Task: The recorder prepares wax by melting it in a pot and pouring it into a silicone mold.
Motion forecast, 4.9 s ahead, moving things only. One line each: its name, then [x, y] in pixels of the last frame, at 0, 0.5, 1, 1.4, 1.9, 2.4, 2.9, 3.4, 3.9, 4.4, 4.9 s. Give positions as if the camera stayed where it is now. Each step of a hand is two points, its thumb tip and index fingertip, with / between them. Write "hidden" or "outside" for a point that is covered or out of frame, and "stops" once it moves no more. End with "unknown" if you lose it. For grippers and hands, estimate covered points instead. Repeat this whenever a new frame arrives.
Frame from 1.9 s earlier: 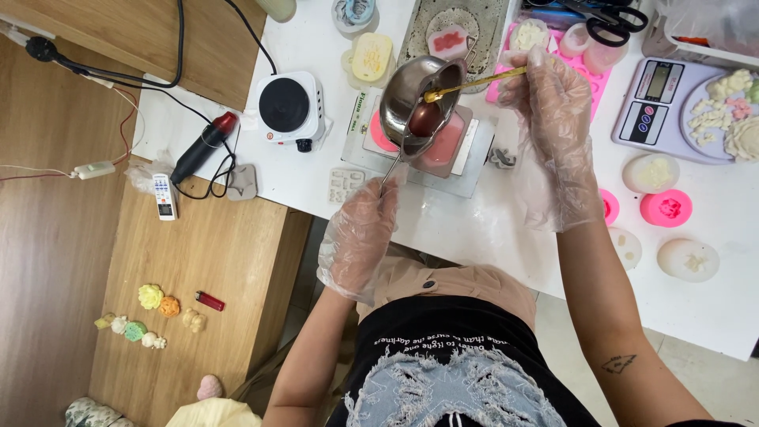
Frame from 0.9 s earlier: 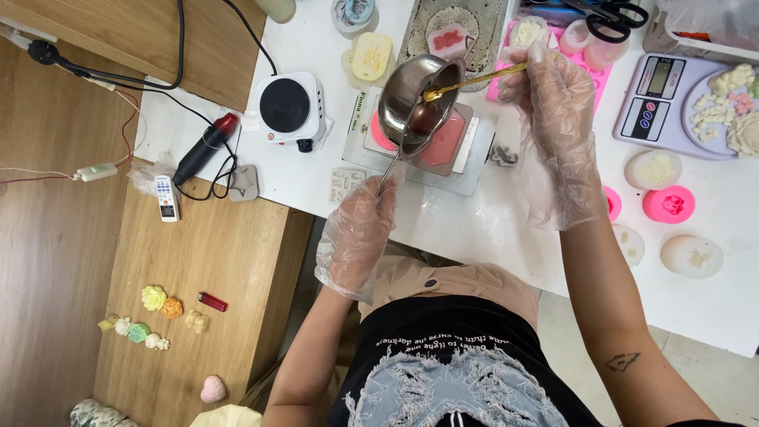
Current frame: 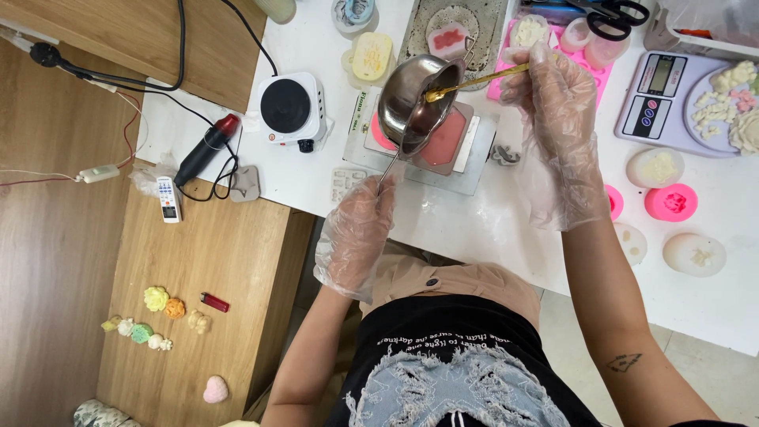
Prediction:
right hand: [542, 52]/[514, 59] [543, 51]/[516, 59] [547, 49]/[519, 57] [548, 49]/[520, 57] [545, 53]/[515, 64] [532, 63]/[505, 75] [526, 64]/[501, 79] [530, 63]/[501, 76] [530, 64]/[501, 77] [530, 66]/[502, 77] [527, 70]/[500, 81]

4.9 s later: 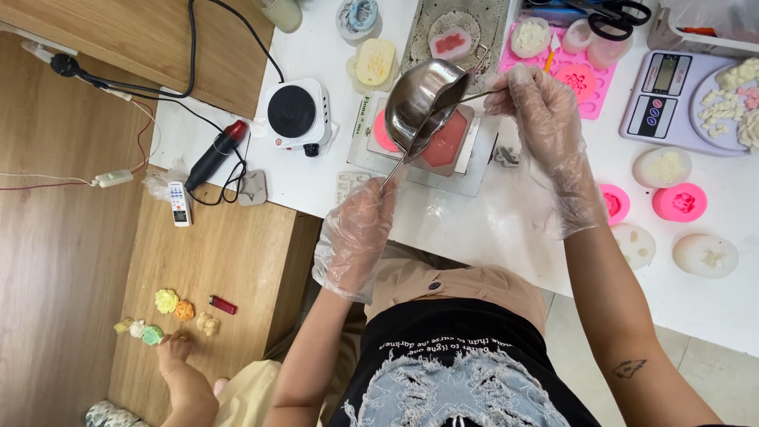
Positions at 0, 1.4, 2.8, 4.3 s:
right hand: [522, 74]/[497, 85] [535, 71]/[507, 82] [540, 67]/[513, 81] [530, 73]/[506, 84]

